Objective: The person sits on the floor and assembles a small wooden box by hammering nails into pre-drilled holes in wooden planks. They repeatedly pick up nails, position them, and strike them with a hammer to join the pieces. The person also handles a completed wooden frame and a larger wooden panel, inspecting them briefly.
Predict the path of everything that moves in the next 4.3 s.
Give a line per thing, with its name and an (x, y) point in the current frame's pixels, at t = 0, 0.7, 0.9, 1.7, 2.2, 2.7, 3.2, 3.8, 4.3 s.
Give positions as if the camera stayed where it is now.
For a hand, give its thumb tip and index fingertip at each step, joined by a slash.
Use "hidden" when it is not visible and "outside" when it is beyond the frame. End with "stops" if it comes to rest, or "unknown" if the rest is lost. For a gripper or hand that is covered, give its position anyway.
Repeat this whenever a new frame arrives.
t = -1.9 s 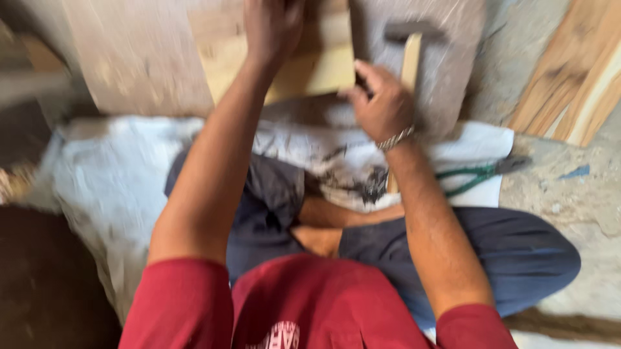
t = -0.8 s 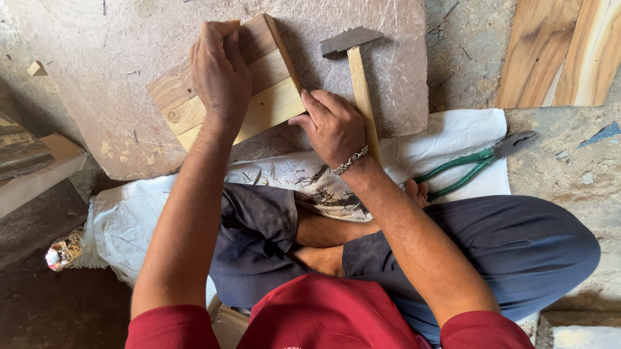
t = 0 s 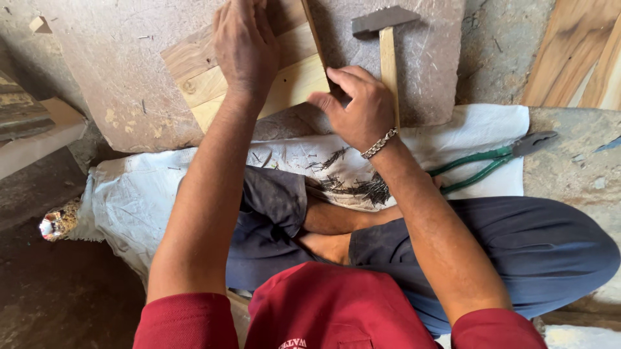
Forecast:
small striped wooden box: (247, 64) (242, 66) (238, 67) (237, 64) (233, 66) (228, 66) (237, 70) stops
hammer with wooden handle: (388, 70) (388, 70) (388, 70) (388, 70) (385, 78) (359, 42) (347, 27) (332, 34) (332, 38)
left hand: (257, 5)/(257, 4) (247, 4)/outside (256, 1)/outside outside outside (281, 7)/outside (287, 4)/outside (267, 8)/outside (253, 8)/outside
right hand: (308, 97)/(330, 71) (295, 34)/(288, 11) (294, 40)/(289, 19) (297, 37)/(300, 9) (364, 144)/(395, 116) (344, 142)/(360, 89) (336, 135)/(331, 98) (328, 129)/(318, 96) (329, 126)/(317, 110)

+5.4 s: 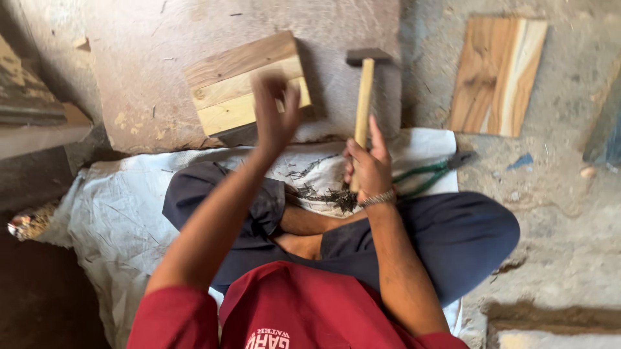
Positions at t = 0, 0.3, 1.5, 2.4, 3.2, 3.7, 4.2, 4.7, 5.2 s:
hammer with wooden handle: (364, 107) (365, 112) (369, 111) (371, 102) (332, 74) (345, 53) (417, 77) (332, 90) (375, 119)
left hand: (295, 87)/(286, 84) (350, 217)/(346, 199) (303, 71)/(305, 67) (308, 66)/(308, 62) (309, 69)/(270, 33) (291, 69)/(261, 34) (290, 70)/(266, 38) (289, 65)/(270, 39) (296, 68)/(276, 41)
right hand: (349, 144)/(370, 118) (351, 145)/(372, 119) (355, 143)/(377, 117) (358, 130)/(376, 104) (332, 142)/(337, 113) (333, 140)/(337, 116) (335, 135)/(343, 111) (339, 149)/(347, 121) (364, 149)/(385, 120)

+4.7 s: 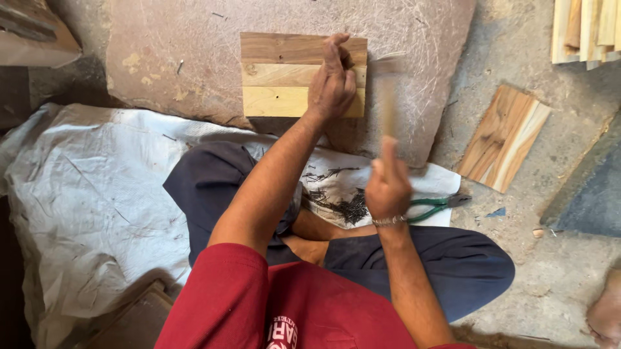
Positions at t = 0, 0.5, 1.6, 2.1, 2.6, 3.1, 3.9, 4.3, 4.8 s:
small striped wooden box: (303, 76) (310, 78) (310, 78) (310, 78) (313, 69) (309, 73) stops
hammer with wooden handle: (388, 107) (414, 146) (411, 137) (418, 132) (418, 132) (414, 129) (408, 130) (428, 117) (457, 123)
small dark nail: hidden hidden (348, 178) (344, 117) (376, 89) (373, 86) (376, 83) (372, 91) hidden
left hand: (348, 65)/(345, 33) (357, 71)/(353, 39) (342, 170)/(342, 163) (342, 117)/(342, 114) (368, 91)/(371, 84) (366, 87)/(369, 84) (369, 92)/(375, 79) (367, 93)/(365, 50) (353, 91)/(354, 43)
right hand: (377, 164)/(392, 140) (398, 171)/(419, 148) (386, 170)/(411, 153) (375, 131)/(378, 122) (368, 102)/(372, 99) (389, 166)/(410, 162) (394, 179)/(421, 154) (405, 180)/(429, 157) (415, 185)/(443, 169)

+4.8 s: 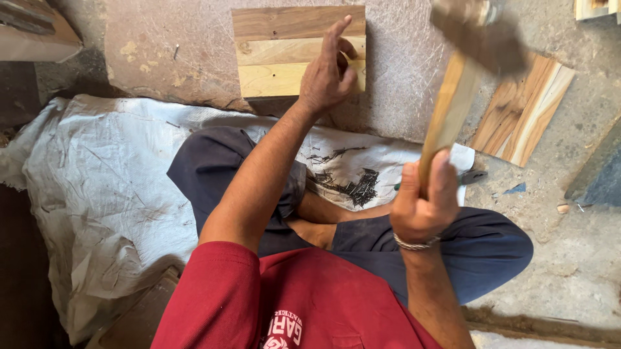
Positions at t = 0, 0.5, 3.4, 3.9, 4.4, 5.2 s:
small striped wooden box: (299, 52) (299, 50) (275, 43) (276, 39) (299, 47) (306, 45)
hammer with wooden handle: (451, 97) (511, 127) (399, 106) stops
right hand: (409, 164)/(436, 146) (423, 171)/(471, 171) (267, 86)/(260, 73) (261, 86)/(258, 75) (263, 86)/(249, 23) (274, 86)/(270, 31)

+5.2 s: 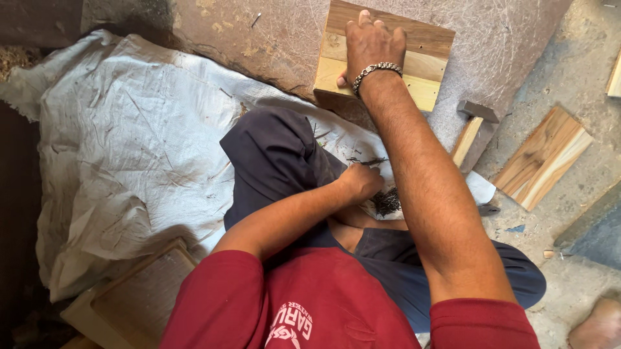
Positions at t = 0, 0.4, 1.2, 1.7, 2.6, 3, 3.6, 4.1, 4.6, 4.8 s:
hammer with wooden handle: (464, 147) (464, 147) (464, 147) (464, 147) (464, 147) (464, 147) (447, 154) (438, 128) (381, 34) (398, 8)
small dark nail: hidden hidden (340, 139) hidden hidden hidden hidden (348, 6) (340, 4) (340, 1)
left hand: (371, 187)/(372, 185) (369, 194)/(372, 191) (334, 139)/(340, 127) (328, 25)/(331, 34) (334, 3)/outside (335, 4)/outside (341, 5)/outside (344, 10)/outside (340, 10)/outside (338, 7)/outside

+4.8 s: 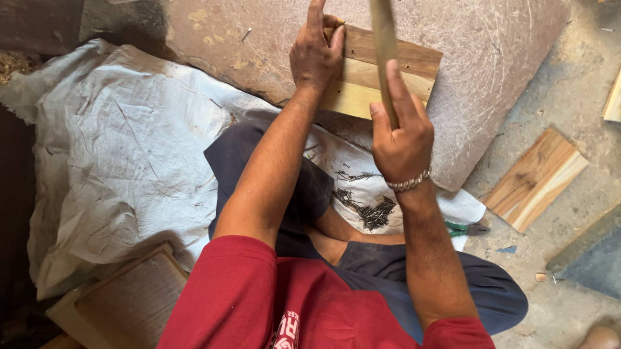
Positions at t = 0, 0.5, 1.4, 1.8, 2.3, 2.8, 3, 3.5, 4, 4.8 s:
hammer with wooden handle: (385, 44) (409, 46) (402, 48) (371, 71) (462, 178) (461, 173) (457, 169) (449, 171) (449, 171) (455, 156)
small dark nail: hidden hidden hidden hidden hidden hidden hidden (380, 151) (418, 60) (430, 36)
left hand: (341, 31)/outside (336, 30)/outside (325, 33)/(319, 1) (327, 38)/(324, 5) (373, 87)/(351, 55) (375, 231)/(374, 223) (377, 229)/(378, 223) (374, 153)/(380, 145) (415, 60)/(413, 61) (430, 35)/(427, 35)
right hand: (376, 109)/(397, 69) (385, 112)/(408, 84) (371, 107)/(391, 75) (363, 121)/(378, 84) (443, 187)/(469, 167) (436, 181)/(467, 171) (432, 179)/(467, 167) (447, 72)/(449, 60) (431, 55)/(438, 53) (429, 179)/(438, 177)

